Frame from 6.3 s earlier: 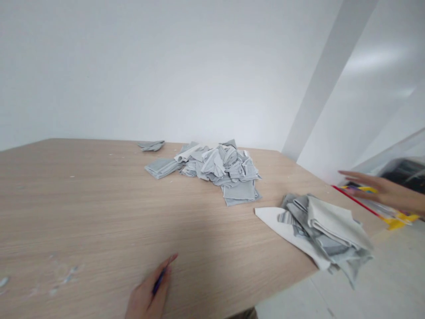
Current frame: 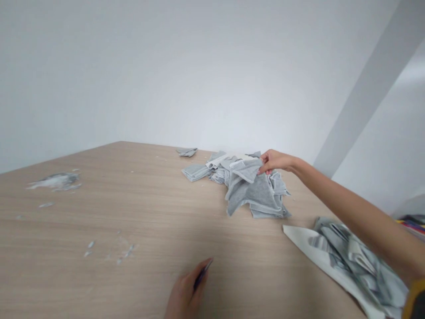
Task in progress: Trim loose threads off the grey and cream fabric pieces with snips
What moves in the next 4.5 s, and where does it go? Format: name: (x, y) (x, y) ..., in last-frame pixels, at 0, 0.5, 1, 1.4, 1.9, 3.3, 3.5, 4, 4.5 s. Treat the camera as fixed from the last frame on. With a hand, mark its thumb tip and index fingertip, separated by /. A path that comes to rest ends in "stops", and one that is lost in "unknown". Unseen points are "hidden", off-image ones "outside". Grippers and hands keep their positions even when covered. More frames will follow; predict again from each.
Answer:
purple-handled thread snips: (201, 276) (198, 276) (232, 263) (214, 239) (196, 214) outside outside hidden hidden
grey fabric piece with pale hem: (251, 188) (258, 241) (262, 249) (264, 254) (288, 211) outside outside outside outside
crumpled grey fabric piece: (244, 171) (238, 237) (240, 248) (243, 257) (215, 227) (224, 240) stops
left hand: (204, 274)/(213, 262) (204, 270)/(212, 259) (236, 269)/(239, 246) (235, 274)/(248, 259) (209, 216)/(206, 214) outside outside outside outside
right hand: (255, 178)/(262, 172) (262, 235)/(259, 227) (260, 245)/(254, 239) (252, 232)/(259, 236) (297, 204)/(287, 202) outside/(280, 308) outside outside outside

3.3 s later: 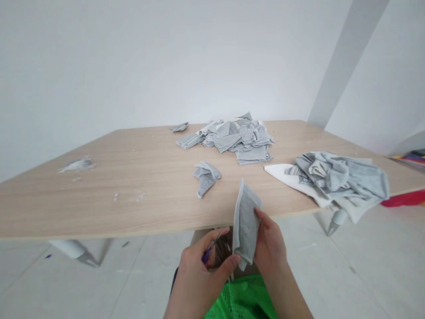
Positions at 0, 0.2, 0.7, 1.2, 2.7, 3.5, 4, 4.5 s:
purple-handled thread snips: (209, 252) (211, 269) (196, 306) (189, 293) (192, 281) outside outside outside
grey fabric piece with pale hem: (246, 223) (247, 232) (243, 245) (243, 246) outside outside outside outside
left hand: (235, 255)/(227, 234) (236, 267)/(229, 251) (217, 278)/(222, 283) (208, 273)/(210, 295) (213, 291)/(207, 308) outside outside outside
right hand: (252, 209)/(243, 204) (252, 217)/(241, 209) (253, 227)/(241, 217) (264, 221)/(246, 218) (220, 302)/(218, 291) (231, 292)/(225, 293) outside outside

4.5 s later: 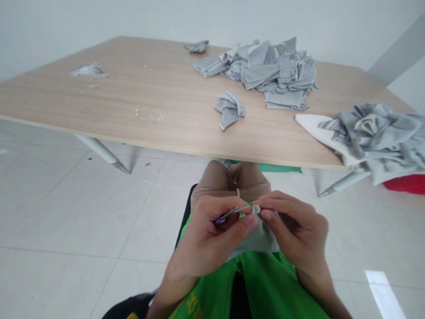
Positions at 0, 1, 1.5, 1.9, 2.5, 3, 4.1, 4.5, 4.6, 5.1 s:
purple-handled thread snips: (229, 214) (228, 234) (260, 226) (261, 219) (259, 204) (246, 184) (248, 124) (245, 122) (242, 117) (176, 100)
grey fabric piece with pale hem: (256, 236) (265, 238) (277, 245) (270, 243) (263, 226) (247, 205) (248, 141) (248, 138) (245, 133) (194, 103)
left hand: (255, 218)/(255, 228) (240, 240)/(246, 200) (261, 233)/(270, 198) (260, 229)/(265, 198) (255, 213)/(259, 188) (241, 193)/(246, 174) (248, 123)/(251, 124) (245, 122)/(248, 122) (242, 118)/(245, 118) (185, 91)/(190, 90)
right hand: (259, 213)/(252, 207) (271, 214)/(271, 215) (277, 219)/(273, 219) (273, 217)/(271, 217) (265, 202)/(267, 200) (252, 185)/(251, 182) (253, 124)/(251, 128) (250, 121)/(248, 126) (247, 117)/(246, 122) (186, 81)/(186, 87)

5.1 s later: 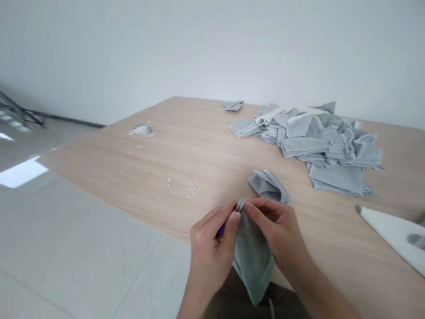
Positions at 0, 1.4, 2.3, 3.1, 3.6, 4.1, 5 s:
purple-handled thread snips: (224, 227) hidden (160, 229) (200, 230) (185, 238) (185, 241) (187, 247)
grey fabric piece with pale hem: (252, 253) (212, 237) (214, 245) (221, 244) (217, 250) (214, 256) (215, 259)
right hand: (242, 207)/(239, 208) (213, 191)/(214, 193) (229, 199)/(228, 195) (232, 196)/(229, 196) (228, 211)/(221, 201) (205, 235)/(201, 228) (203, 244)/(205, 241)

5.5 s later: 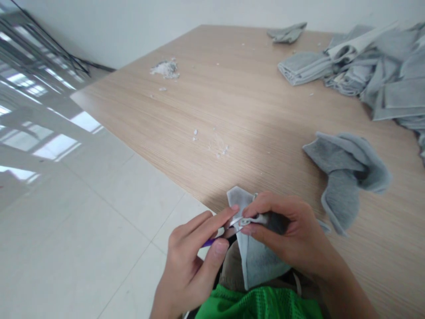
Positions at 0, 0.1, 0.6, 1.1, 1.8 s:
purple-handled thread snips: (222, 230) (222, 231) (227, 234) (227, 242) (232, 236)
left hand: (227, 241)/(237, 211) (227, 239)/(236, 210) (232, 242)/(235, 213) (236, 244)/(235, 220) (237, 240)/(238, 221)

